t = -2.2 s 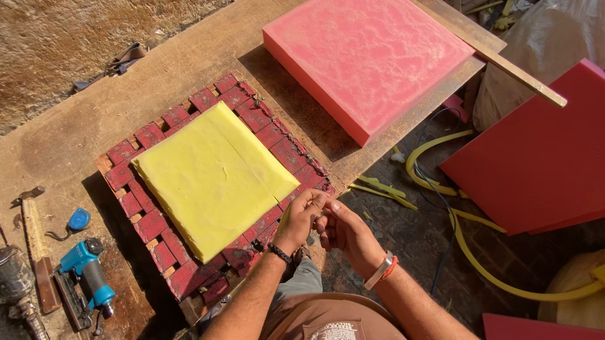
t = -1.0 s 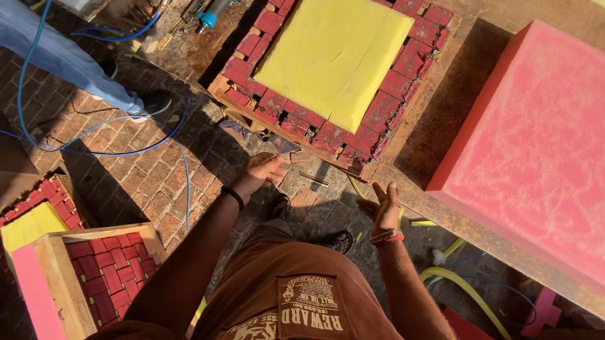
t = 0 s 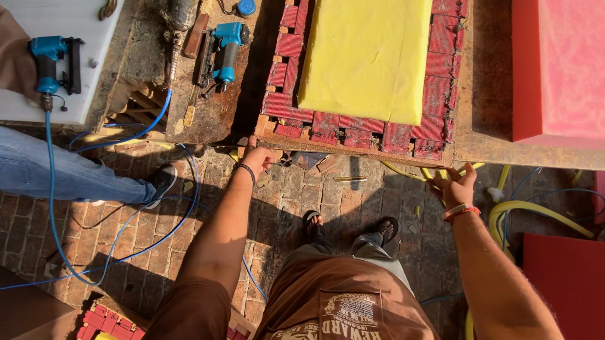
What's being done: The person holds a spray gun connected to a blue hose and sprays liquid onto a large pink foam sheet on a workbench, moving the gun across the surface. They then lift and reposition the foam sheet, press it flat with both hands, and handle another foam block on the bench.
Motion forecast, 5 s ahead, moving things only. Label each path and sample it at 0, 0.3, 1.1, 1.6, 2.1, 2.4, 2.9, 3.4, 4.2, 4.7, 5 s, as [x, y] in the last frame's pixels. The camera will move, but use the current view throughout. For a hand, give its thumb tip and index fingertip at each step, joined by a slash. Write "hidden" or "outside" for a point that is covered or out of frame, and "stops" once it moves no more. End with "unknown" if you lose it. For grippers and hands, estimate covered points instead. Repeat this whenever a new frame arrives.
large pink foam block: [565, 68] [565, 68] [565, 68] [565, 68] [565, 68] [565, 68] [565, 68] [565, 68] [565, 68] outside outside
left hand: [276, 152]/[254, 129] [282, 169]/[263, 143] [292, 173]/[272, 158] [357, 183]/[352, 193] [377, 189]/[382, 190] [374, 191]/[380, 193] [445, 209]/[447, 206] [530, 194]/[518, 180] [530, 157]/[509, 134] [518, 148]/[510, 145] [518, 162]/[500, 144]
right hand: [437, 176]/[468, 158] [447, 178]/[480, 158] [449, 179]/[483, 158] [454, 174]/[447, 180] outside outside outside outside outside outside outside

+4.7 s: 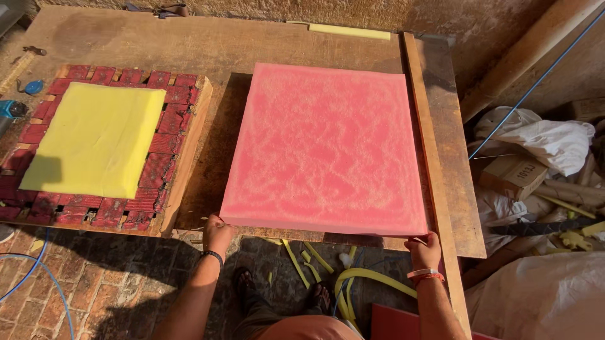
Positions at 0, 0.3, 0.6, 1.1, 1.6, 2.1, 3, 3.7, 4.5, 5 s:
left hand: [236, 222]/[230, 219] [241, 235]/[233, 217] [244, 236]/[238, 218] [245, 237]/[238, 225] [249, 241]/[237, 225] [248, 242]/[235, 222] [245, 234]/[234, 218] [109, 261]/[114, 252] outside outside
right hand: [404, 237]/[415, 225] [391, 247]/[403, 229] [387, 248]/[404, 231] [391, 251]/[404, 233] [391, 249]/[402, 234] [403, 238]/[404, 235] [423, 238]/[404, 237] [163, 228]/[161, 225] [13, 178]/[12, 177] outside

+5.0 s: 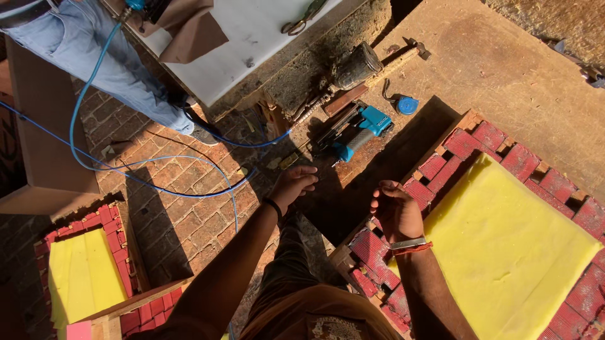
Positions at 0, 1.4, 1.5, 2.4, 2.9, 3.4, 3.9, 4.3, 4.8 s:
metal spray gun with cup: [345, 76] [348, 79] [363, 78] [603, 270] outside outside outside outside hidden
dark blue spray gun hose: [253, 144] [253, 144] [253, 144] [369, 337] outside outside outside outside outside
left hand: [315, 177]/[316, 170] [320, 132]/[321, 124] [324, 144]/[327, 133] [334, 326]/[340, 308] outside outside outside outside outside
right hand: [386, 190]/[385, 187] [345, 183]/[344, 182] [335, 162]/[347, 158] [492, 277]/[524, 258] outside outside outside outside outside

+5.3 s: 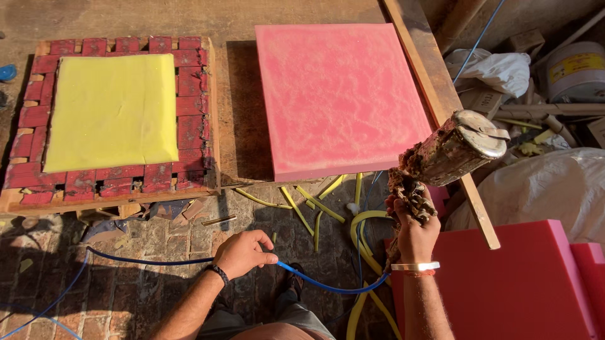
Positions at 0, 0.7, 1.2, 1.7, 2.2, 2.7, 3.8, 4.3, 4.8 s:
metal spray gun with cup: [444, 161] outside outside outside outside outside outside stops
dark blue spray gun hose: [317, 285] outside outside outside outside outside outside stops
left hand: [274, 260]/[266, 252] [35, 288]/[39, 275] outside outside outside outside outside outside outside
right hand: [398, 199]/[410, 181] [77, 164]/[94, 136] outside outside outside outside outside/[0, 145] outside outside

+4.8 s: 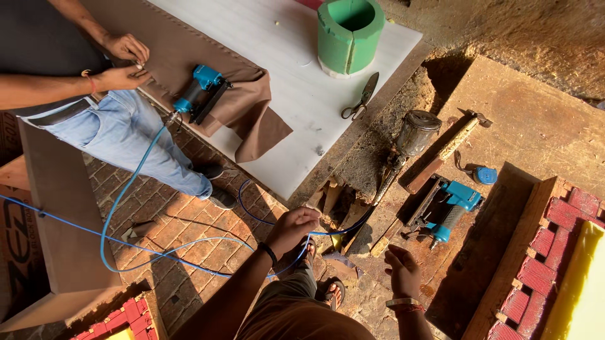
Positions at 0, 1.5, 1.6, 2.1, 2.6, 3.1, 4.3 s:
left hand: [316, 220]/[318, 216] [306, 275]/[317, 277] [311, 270]/[320, 271] outside outside outside outside
right hand: [388, 253]/[389, 247] outside outside outside outside outside outside

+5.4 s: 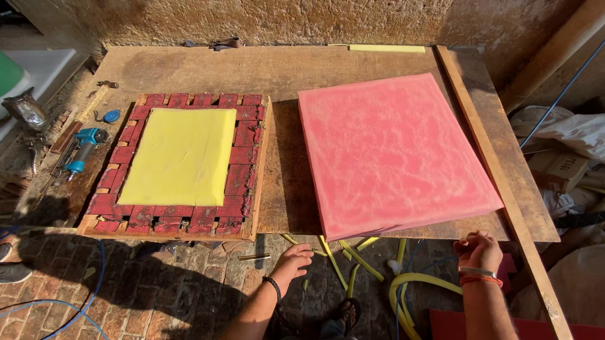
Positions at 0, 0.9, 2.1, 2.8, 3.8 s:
large pink foam block: [395, 154] [395, 154] [383, 116] [305, 57] [248, 113]
left hand: [309, 256]/[308, 242] [348, 247]/[316, 237] [342, 252]/[340, 246] [392, 142]/[385, 98] [121, 275]/[76, 268]
right hand: [473, 234]/[479, 228] [484, 212]/[487, 202] [505, 118]/[485, 118] [327, 87]/[336, 71] [333, 143]/[321, 136]

